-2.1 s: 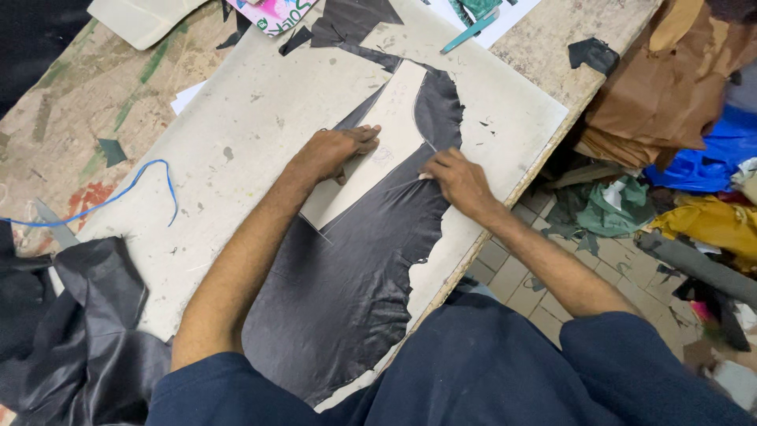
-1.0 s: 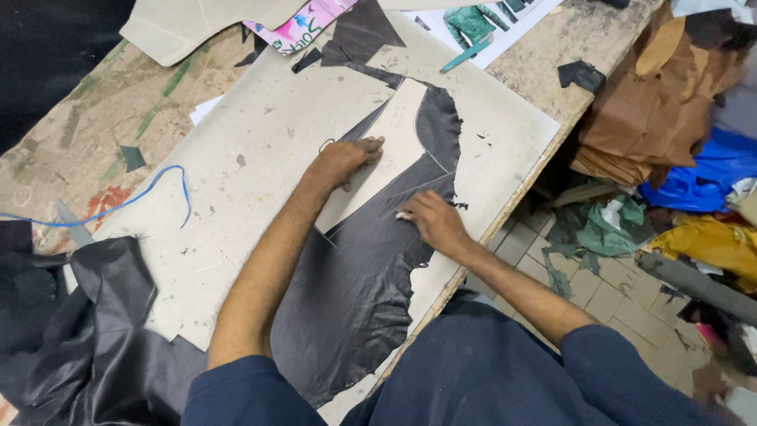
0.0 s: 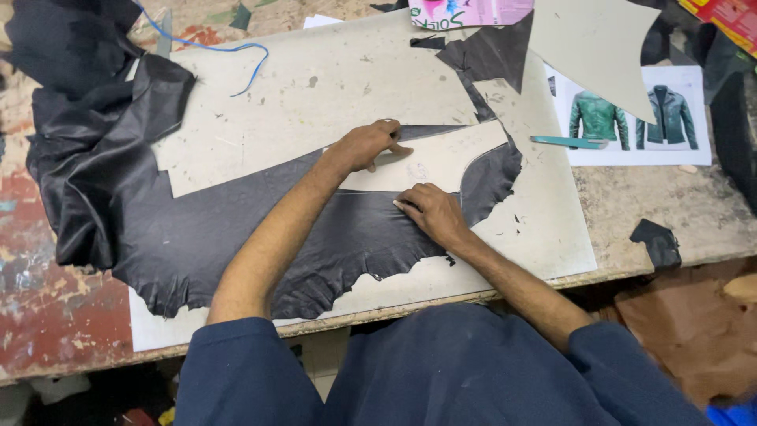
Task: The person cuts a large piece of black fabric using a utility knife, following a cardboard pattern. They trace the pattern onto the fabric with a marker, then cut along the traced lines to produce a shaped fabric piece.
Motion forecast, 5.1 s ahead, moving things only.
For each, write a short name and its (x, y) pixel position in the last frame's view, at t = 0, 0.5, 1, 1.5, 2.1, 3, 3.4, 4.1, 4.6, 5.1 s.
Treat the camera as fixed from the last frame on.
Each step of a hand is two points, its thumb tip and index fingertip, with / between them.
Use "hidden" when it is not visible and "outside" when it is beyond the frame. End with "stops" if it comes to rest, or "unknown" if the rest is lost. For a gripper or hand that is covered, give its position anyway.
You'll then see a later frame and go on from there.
narrow cardboard pattern with curved notch: (423, 161) (428, 165) (435, 166) (427, 171) (416, 162) (302, 51) stops
small marking chalk: (396, 202) (371, 194) (353, 194) (452, 197) (585, 201) hidden hidden hidden hidden hidden
teal utility knife: (568, 142) (568, 142) (568, 142) (568, 142) (568, 142) (547, 108) (516, 133) (518, 175) (499, 193) (478, 211)
small black leather sliver: hidden hidden hidden hidden hidden hidden hidden hidden (533, 178) (516, 199)
left hand: (386, 163)/(407, 149) (406, 158)/(397, 152) (409, 159)/(397, 147) (389, 161)/(406, 149) (396, 177)/(401, 137) (488, 148)/(489, 130) (502, 141)/(497, 116) (502, 135)/(495, 113) (403, 129)/(407, 104) (456, 136)/(489, 132)
right hand: (399, 206)/(402, 199) (374, 199)/(376, 194) (357, 198)/(358, 193) (353, 212)/(350, 202) (592, 204)/(604, 186) (561, 113)/(563, 104) (519, 133)/(523, 118) (526, 184)/(525, 169) (551, 185)/(544, 180) (477, 194)/(493, 177)

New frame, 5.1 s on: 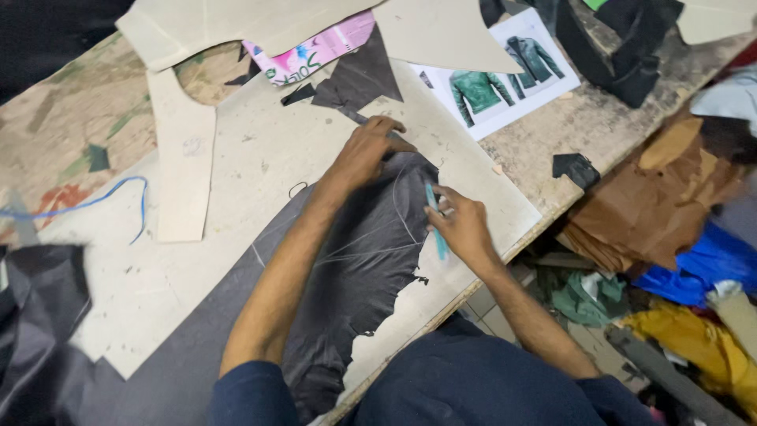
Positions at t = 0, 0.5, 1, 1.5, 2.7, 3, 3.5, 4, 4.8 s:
teal utility knife: (435, 220) (411, 189) (418, 195) (412, 244) (442, 198) (480, 216) (457, 179) (475, 183) (547, 170)
small black leather sliver: (463, 197) (459, 225) (459, 225) (459, 225) hidden hidden hidden hidden hidden
left hand: (382, 168)/(409, 152) (412, 163)/(433, 160) (425, 162)/(441, 162) (428, 161)/(441, 164) (385, 190)/(398, 157) (314, 289)/(276, 273) (366, 286)/(301, 279) (439, 283)/(433, 269) (437, 287)/(435, 277)
right hand: (429, 210)/(434, 189) (406, 171)/(418, 157) (409, 178)/(422, 163) (398, 225)/(406, 204) (459, 218)/(452, 210) (500, 224)/(479, 216) (452, 177)/(449, 164) (476, 178)/(473, 172) (556, 178)/(556, 164)

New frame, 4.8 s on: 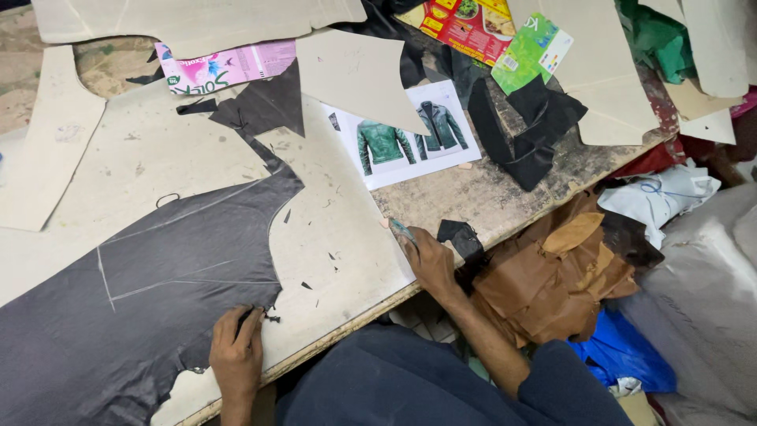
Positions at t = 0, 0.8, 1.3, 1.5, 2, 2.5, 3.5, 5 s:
teal utility knife: (403, 232) (405, 233) (350, 241) (310, 257) (161, 273) (113, 292) (165, 277) (306, 248)
left hand: (258, 321)/(257, 310) (270, 319)/(259, 312) (255, 325)/(248, 317) (253, 326)/(246, 317) (130, 308)/(97, 298) (135, 306)/(100, 284) (137, 307)/(102, 286) (252, 327)/(237, 309)
right hand: (405, 241)/(409, 228) (410, 238)/(411, 231) (356, 248)/(349, 237) (320, 266)/(308, 250) (185, 275)/(158, 270) (140, 287)/(115, 288) (187, 276)/(168, 276) (308, 255)/(290, 240)

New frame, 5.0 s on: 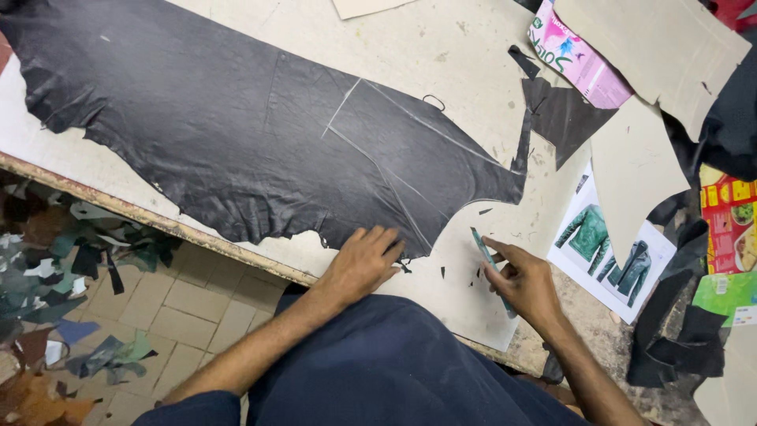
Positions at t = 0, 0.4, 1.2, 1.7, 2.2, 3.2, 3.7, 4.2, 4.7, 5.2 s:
teal utility knife: (490, 263) (481, 196) (354, 120) (392, 70) (395, 89) (444, 138) (493, 162) (551, 193) (563, 194) (563, 194)
large black leather hide: (189, 101) (216, 113) (195, 90) (211, 70) stops
shaped black leather panel: hidden hidden (435, 170) (435, 170) (435, 170) (435, 170) (435, 170) (435, 170) (433, 163) (479, 237)
long thin black leather strip: hidden hidden hidden hidden hidden hidden (470, 122) (462, 96) outside outside
left hand: (393, 264)/(401, 240) (381, 229)/(379, 225) (359, 131)/(318, 80) (356, 129)/(310, 75) (374, 96)/(342, 50) (435, 99)/(429, 83) (439, 101)/(434, 92) (441, 58)/(431, 50) (403, 114)/(403, 87) (419, 222)/(413, 215)
right hand: (486, 269)/(484, 242) (479, 204)/(479, 183) (359, 102)/(348, 103) (397, 51)/(384, 51) (408, 84)/(407, 75) (482, 150)/(470, 127) (520, 176)/(515, 155) (578, 198)/(579, 186) (515, 185)/(533, 186) (606, 247)/(616, 231)

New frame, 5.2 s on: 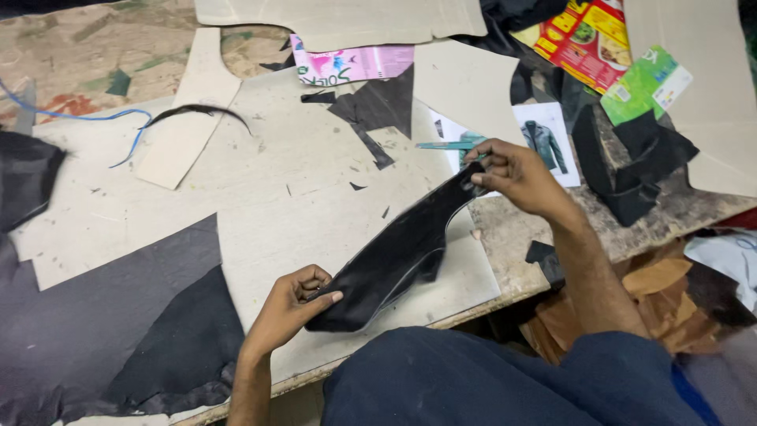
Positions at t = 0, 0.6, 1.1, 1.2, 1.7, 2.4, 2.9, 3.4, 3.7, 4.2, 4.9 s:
shaped black leather panel: (396, 254) (459, 245) (419, 250) (419, 247) (411, 251) (406, 246) (405, 243) (408, 242) (409, 240) (408, 243) (417, 245)
left hand: (338, 291)/(332, 289) (406, 297)/(406, 288) (386, 318)/(366, 308) (393, 315)/(376, 303) (456, 288)/(433, 277) (430, 281)/(423, 275) (433, 285)/(424, 276) (439, 289)/(436, 273) (438, 291)/(434, 276) (439, 293)/(435, 277) (432, 292)/(423, 272)
right hand: (476, 182)/(471, 166) (512, 146)/(506, 139) (462, 206)/(462, 194) (476, 231)/(484, 220) (442, 223)/(438, 219) (447, 242)/(439, 226) (444, 240)/(438, 223) (452, 243)/(445, 225) (454, 244)/(447, 227) (452, 247)/(446, 230) (462, 229)/(456, 200)

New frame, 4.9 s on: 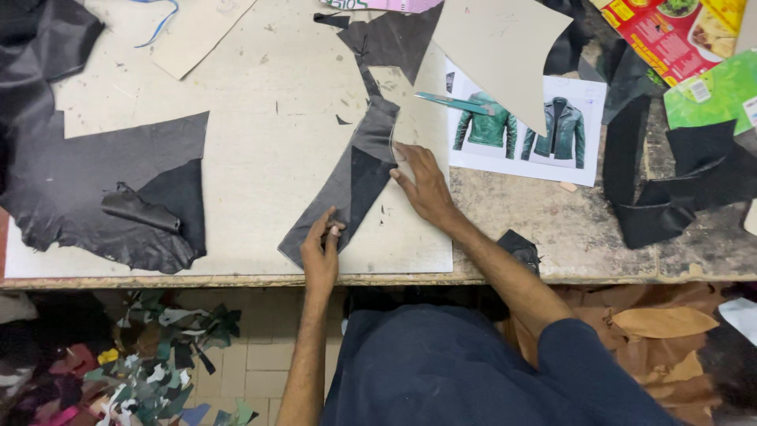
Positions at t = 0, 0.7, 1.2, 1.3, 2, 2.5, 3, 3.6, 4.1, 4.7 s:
large black leather hide: (101, 172) (101, 172) (101, 172) (101, 172) (83, 181) (50, 181) (74, 175) (66, 168) (63, 154) (147, 120)
shaped black leather panel: (352, 183) (356, 190) (363, 185) (354, 186) (327, 190) (305, 181) stops
left hand: (337, 226)/(334, 204) outside outside outside (199, 246)/(158, 232) (269, 242)/(252, 195) (167, 208)/(138, 176) (188, 127)/(178, 108) (186, 99)/(181, 92) (253, 186)/(244, 139)
right hand: (389, 175)/(394, 145) (387, 188)/(394, 153) (390, 185)/(397, 152) (387, 185)/(394, 152) (381, 175)/(384, 153) (398, 164)/(398, 146) (388, 163)/(389, 150) (261, 197)/(278, 184) (296, 157)/(311, 152) (334, 136)/(349, 132)

